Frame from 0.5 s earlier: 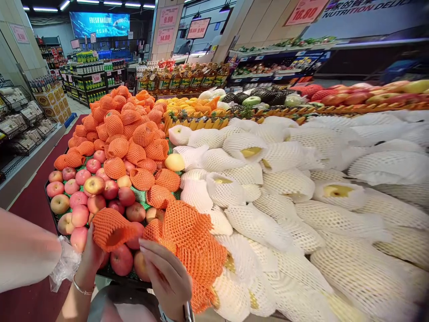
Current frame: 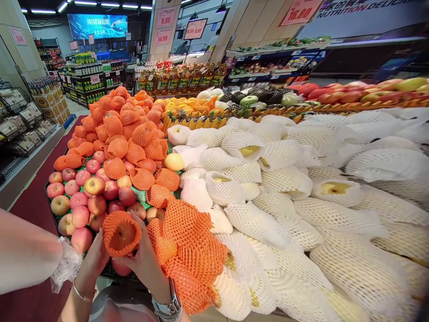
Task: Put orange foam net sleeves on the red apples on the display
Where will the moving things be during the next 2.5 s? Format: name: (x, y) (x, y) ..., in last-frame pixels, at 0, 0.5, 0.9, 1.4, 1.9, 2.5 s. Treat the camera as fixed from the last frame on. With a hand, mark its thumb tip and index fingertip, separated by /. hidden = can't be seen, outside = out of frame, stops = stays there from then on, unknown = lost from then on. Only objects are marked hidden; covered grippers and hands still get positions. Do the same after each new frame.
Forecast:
red-yellow apple: (122, 236) (123, 233) (125, 235) (125, 245) (142, 158) (156, 163)
orange foam net sleeve: (121, 233) (122, 230) (127, 233) (126, 243) (143, 156) (156, 162)
orange foam net sleeve: hidden hidden hidden hidden (185, 225) (197, 229)
left hand: (103, 227)/(113, 225) (105, 223)/(113, 226) (109, 227)/(117, 228) (113, 245)/(127, 243) (141, 162)/(137, 157) (158, 168)/(148, 155)

